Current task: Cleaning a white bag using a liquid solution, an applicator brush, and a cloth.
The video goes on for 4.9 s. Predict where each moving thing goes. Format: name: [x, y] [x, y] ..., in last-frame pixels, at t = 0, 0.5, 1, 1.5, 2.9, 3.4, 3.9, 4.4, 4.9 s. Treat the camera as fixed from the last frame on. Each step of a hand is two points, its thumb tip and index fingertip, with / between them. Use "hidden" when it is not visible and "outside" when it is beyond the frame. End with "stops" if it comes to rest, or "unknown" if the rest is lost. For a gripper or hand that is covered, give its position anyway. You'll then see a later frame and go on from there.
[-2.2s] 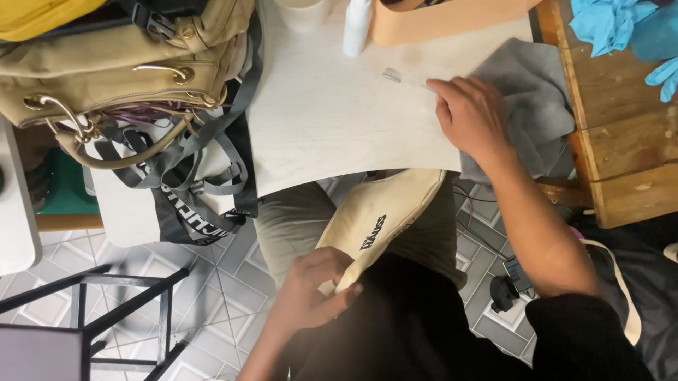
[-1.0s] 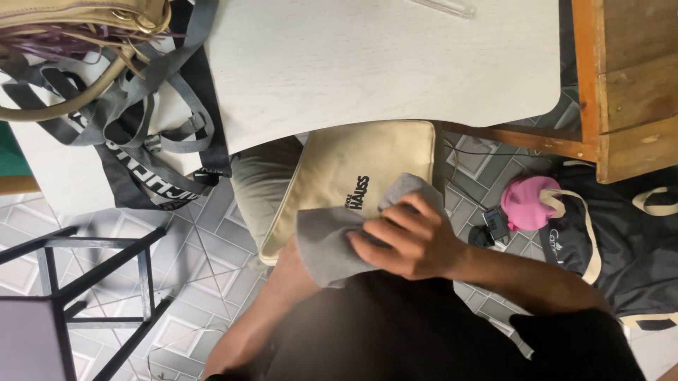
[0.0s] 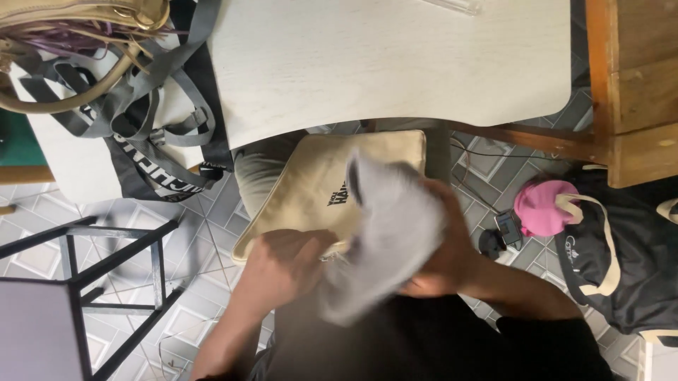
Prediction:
cream zip pouch with rabbit print: [328, 193] [334, 197] [323, 188] [320, 185] [303, 229] [309, 195] [300, 209] [309, 213] [312, 218]
gray cloth: [383, 233] [524, 165] [358, 228] [351, 215] [553, 64] stops
left hand: [333, 256]/[318, 250] [323, 264]/[314, 244] [344, 243]/[323, 254] [315, 262]/[312, 244] [151, 330]/[155, 300] [351, 246]/[343, 229] [372, 220]/[358, 219] [376, 230]/[372, 232] [389, 240]/[379, 234]
right hand: [400, 239]/[389, 187] [386, 232]/[386, 224] [365, 240]/[369, 231] [369, 214]/[368, 202] [431, 157]/[447, 136] [417, 193]/[425, 181] [424, 244]/[433, 224] [382, 224]/[400, 227] [393, 236]/[420, 232]

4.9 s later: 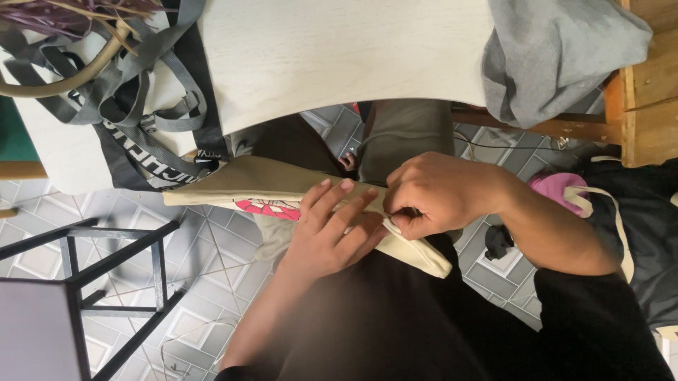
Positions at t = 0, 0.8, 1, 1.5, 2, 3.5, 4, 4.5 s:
cream zip pouch with rabbit print: [307, 201] [300, 190] [300, 186] [300, 183] [301, 188] [308, 177] [306, 171] [306, 179]
clear plastic toothbrush: hidden hidden hidden hidden hidden hidden [421, 169] [425, 185]
left hand: [389, 223]/[378, 216] [392, 223]/[377, 203] [393, 223]/[376, 199] [380, 222]/[367, 201] [374, 217]/[358, 212] [352, 195]/[355, 214] [347, 185]/[356, 203] [345, 200]/[356, 216]
right hand: [393, 220]/[421, 215] [394, 194]/[427, 197] [391, 193]/[422, 193] [369, 195]/[383, 202] [371, 197]/[384, 209] unknown

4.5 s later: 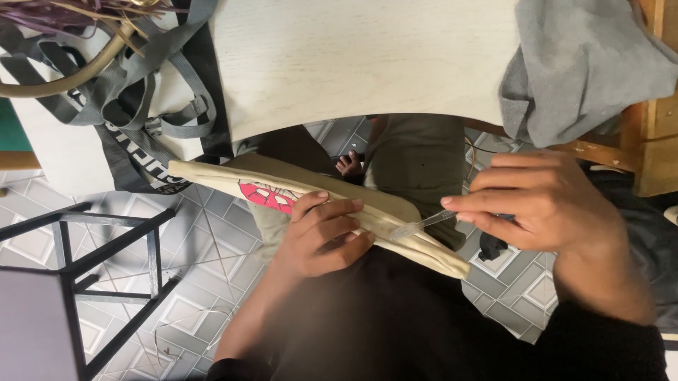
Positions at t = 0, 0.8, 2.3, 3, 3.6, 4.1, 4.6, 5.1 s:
cream zip pouch with rabbit print: [320, 199] [324, 197] [322, 199] [321, 200] [325, 194] [512, 195] [578, 199] [515, 140]
clear plastic toothbrush: [443, 216] [489, 203] [443, 199] [442, 212] [441, 216] hidden hidden hidden
left hand: [359, 223]/[369, 240] [369, 228]/[373, 239] [376, 222]/[380, 237] [374, 222]/[373, 238] [372, 236]/[366, 240] [284, 181]/[263, 151] [373, 180]/[359, 173] [335, 173]/[341, 151]
right hand: [449, 209]/[439, 202] [510, 211]/[493, 194] [458, 193]/[455, 186] [462, 198]/[456, 186] [439, 238]/[440, 221] [638, 222]/[621, 217] outside unknown

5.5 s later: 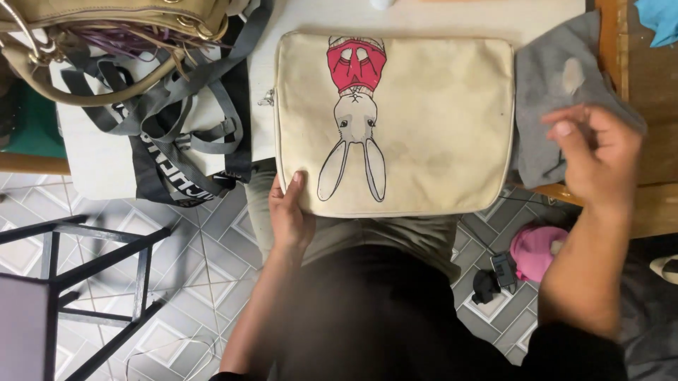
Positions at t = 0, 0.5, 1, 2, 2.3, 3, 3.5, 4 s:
clear plastic toothbrush: [573, 90] [490, 228] [428, 188] [437, 179] stops
left hand: [299, 176]/[297, 165] [313, 199]/[277, 189] [379, 193]/[353, 127] [333, 177]/[292, 125] [357, 188]/[313, 132] [308, 135]/[305, 138] [306, 135]/[299, 138] [309, 137]/[301, 143]
right hand: [562, 122]/[555, 126] [458, 212]/[484, 233] [411, 190]/[440, 197] [416, 183]/[448, 198] stops

